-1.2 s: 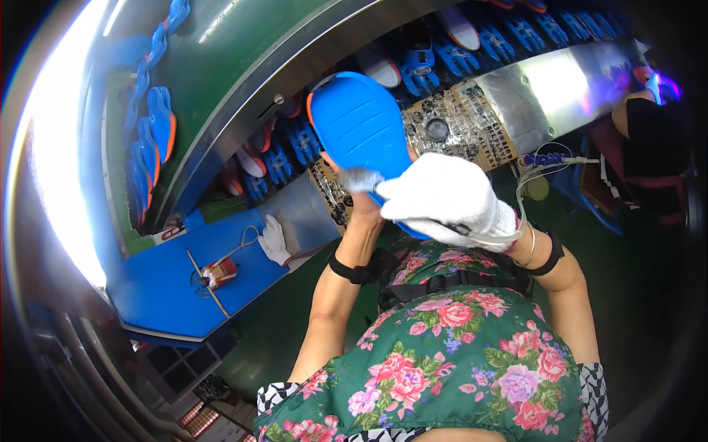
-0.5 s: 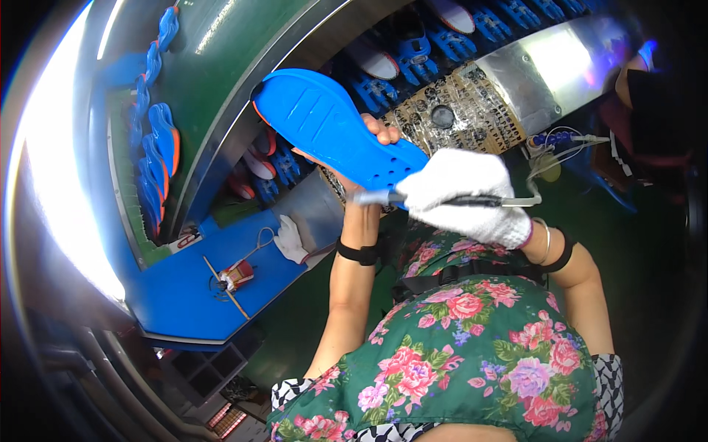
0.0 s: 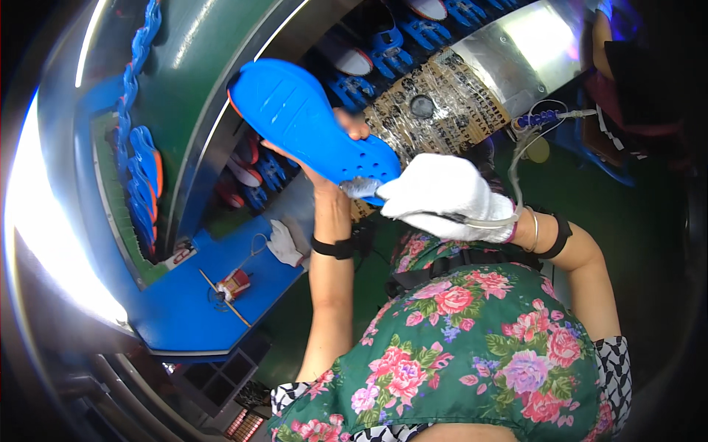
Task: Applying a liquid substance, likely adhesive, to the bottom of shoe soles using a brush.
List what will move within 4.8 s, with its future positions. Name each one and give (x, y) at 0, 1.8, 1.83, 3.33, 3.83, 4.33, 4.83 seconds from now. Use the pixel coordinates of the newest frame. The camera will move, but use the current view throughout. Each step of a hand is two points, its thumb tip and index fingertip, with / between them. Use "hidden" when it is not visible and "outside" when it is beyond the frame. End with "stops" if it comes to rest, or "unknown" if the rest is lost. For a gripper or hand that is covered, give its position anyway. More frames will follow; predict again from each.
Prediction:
glue brush with black handle: (407, 204) (426, 134) (423, 129) (413, 163) (422, 198) (433, 184) (426, 191)
blue shoe sole with orange trim: (312, 130) (373, 133) (376, 132) (319, 93) (325, 95) (348, 98) (374, 101)
left hand: (260, 154)/(326, 106) (333, 156)/(403, 116) (334, 153)/(404, 114) (302, 124)/(357, 63) (286, 129)/(351, 66) (298, 129)/(381, 77) (316, 115)/(411, 86)
right hand: (403, 212)/(395, 207) (420, 142)/(413, 126) (421, 141)/(413, 124) (410, 174)/(400, 164) (415, 200)/(407, 194) (424, 202)/(419, 193) (432, 210)/(416, 204)

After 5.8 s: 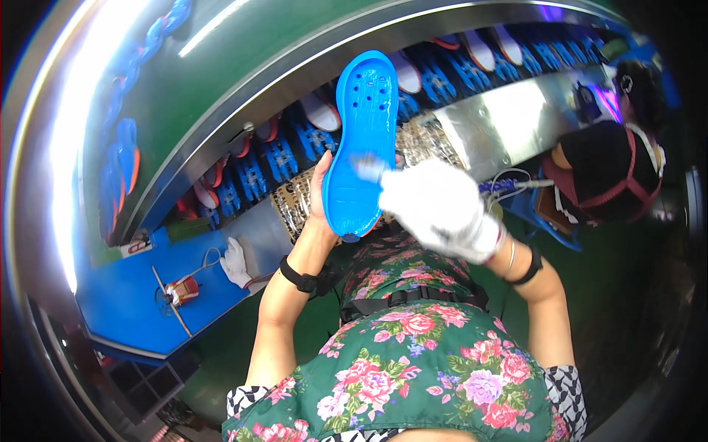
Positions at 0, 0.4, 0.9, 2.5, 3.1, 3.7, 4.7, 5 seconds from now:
glue brush with black handle: (407, 190) (407, 181) (392, 196) (433, 187) (371, 174) (371, 153) (379, 178) (380, 190)
blue shoe sole with orange trim: (363, 146) (209, 152) (157, 131) (139, 130) stops
blue shoe sole with orange trim: hidden outside outside (253, 83) (316, 177) (350, 187) (341, 172) (337, 166)
left hand: (322, 150)/(379, 143) (162, 208)/(223, 126) (154, 165)/(137, 178) (276, 125)/(239, 117) (325, 197)/(340, 152) (306, 181)/(354, 145) (289, 176)/(331, 151) (280, 172)/(334, 148)
right hand: (407, 201)/(392, 195) (421, 187)/(411, 169) (396, 200)/(391, 188) (437, 188)/(431, 177) (381, 188)/(374, 165) (374, 180)/(366, 172) (383, 203)/(372, 189) (383, 207)/(376, 196)

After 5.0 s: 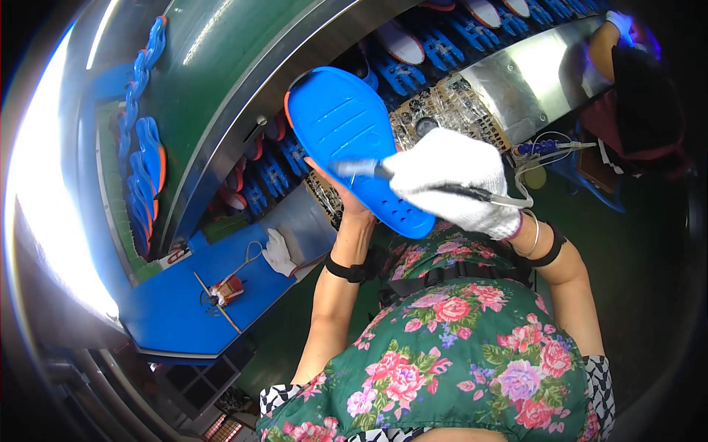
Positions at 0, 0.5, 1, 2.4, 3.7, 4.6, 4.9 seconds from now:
glue brush with black handle: (407, 177) (403, 199) (429, 193) (450, 171) (456, 210) (482, 152) (486, 182)
blue shoe sole with orange trim: (360, 152) (340, 130) (328, 140) (377, 128) (441, 140) (432, 155) (429, 144)
left hand: (302, 166)/(355, 131) (284, 156)/(374, 122) (277, 159)/(340, 103) (316, 116)/(400, 109) (404, 87)/(447, 103) (415, 143)/(437, 137) (365, 142)/(427, 135)
right hand: (414, 194)/(404, 184) (405, 216)/(392, 207) (422, 211)/(419, 200) (442, 180)/(435, 159) (457, 225)/(449, 218) (469, 158)/(464, 146) (471, 190)/(468, 175)

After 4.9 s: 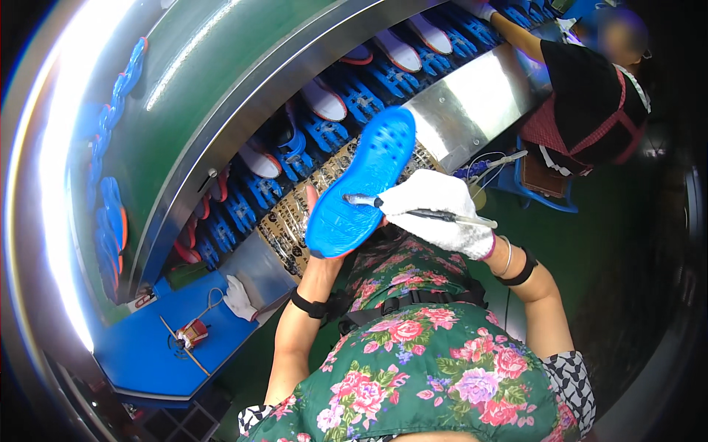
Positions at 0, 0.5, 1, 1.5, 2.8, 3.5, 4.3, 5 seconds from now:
glue brush with black handle: (409, 209) (373, 185) (357, 187) (348, 204) (359, 235) (363, 230) (380, 106) (353, 185)
blue shoe sole with orange trim: (363, 182) (334, 180) (329, 180) (298, 156) (304, 149) (323, 150) (326, 164) (130, 226)
left hand: (305, 186)/(361, 174) (308, 193)/(351, 167) (310, 195)/(349, 168) (282, 181)/(344, 141) (260, 167)/(334, 129) (281, 151)/(353, 141) (293, 166)/(356, 152) (120, 247)/(136, 182)
right hand: (397, 219)/(391, 206) (385, 210)/(371, 193) (370, 205)/(351, 190) (351, 216)/(336, 206) (369, 252)/(350, 247) (366, 239)/(359, 235) (373, 114)/(364, 100) (364, 187)/(353, 173)

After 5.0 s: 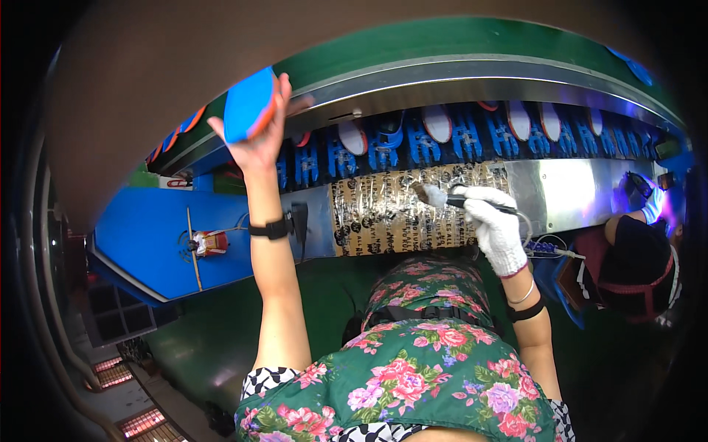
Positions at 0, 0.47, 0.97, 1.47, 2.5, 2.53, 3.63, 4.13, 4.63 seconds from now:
glue brush with black handle: (462, 201) (452, 218) (463, 223) (501, 230) (487, 203) (486, 201) (469, 209) (471, 247) (470, 236)
blue shoe sole with orange trim: (250, 105) (215, 112) (239, 73) stops
blue shoe sole with orange trim: hidden hidden hidden outside (438, 199) (437, 200) (429, 195) (426, 187) (420, 172)
left hand: (207, 120)/(265, 75) (235, 95)/(190, 105) (330, 54)/(298, 31) (477, 3)/outside (397, 198)/(431, 175) (393, 190)/(432, 171) (396, 181)/(441, 173) (384, 171)/(448, 177) (373, 162)/(446, 178)
right hand: (470, 208)/(467, 193) (455, 220)/(453, 211) (467, 224)/(465, 215) (502, 232)/(501, 222) (483, 212)/(487, 196) (482, 211)/(487, 196) (469, 236)/(467, 219) (467, 257)/(466, 246) (462, 257)/(463, 244)

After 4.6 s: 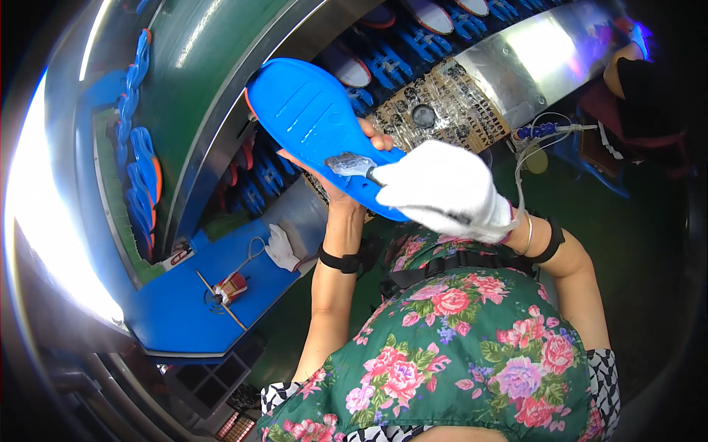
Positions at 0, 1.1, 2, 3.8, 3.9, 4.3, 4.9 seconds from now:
glue brush with black handle: (396, 182) (398, 212) (430, 117) (408, 119) (396, 140) (389, 164) (404, 174)
blue shoe sole with orange trim: (326, 138) (356, 129) (396, 133) (364, 116) (354, 112) (331, 97) (316, 98)
left hand: (278, 160)/(357, 127) (286, 108)/(382, 99) (370, 120)/(399, 109) (340, 135)/(389, 91) (332, 134)/(387, 88) (299, 130)/(371, 69) (282, 132)/(350, 71)
right hand: (403, 209)/(386, 199) (406, 233)/(392, 226) (434, 125)/(424, 110) (410, 154)/(398, 132) (406, 162)/(392, 142) (391, 185)/(374, 175) (408, 195)/(393, 187)

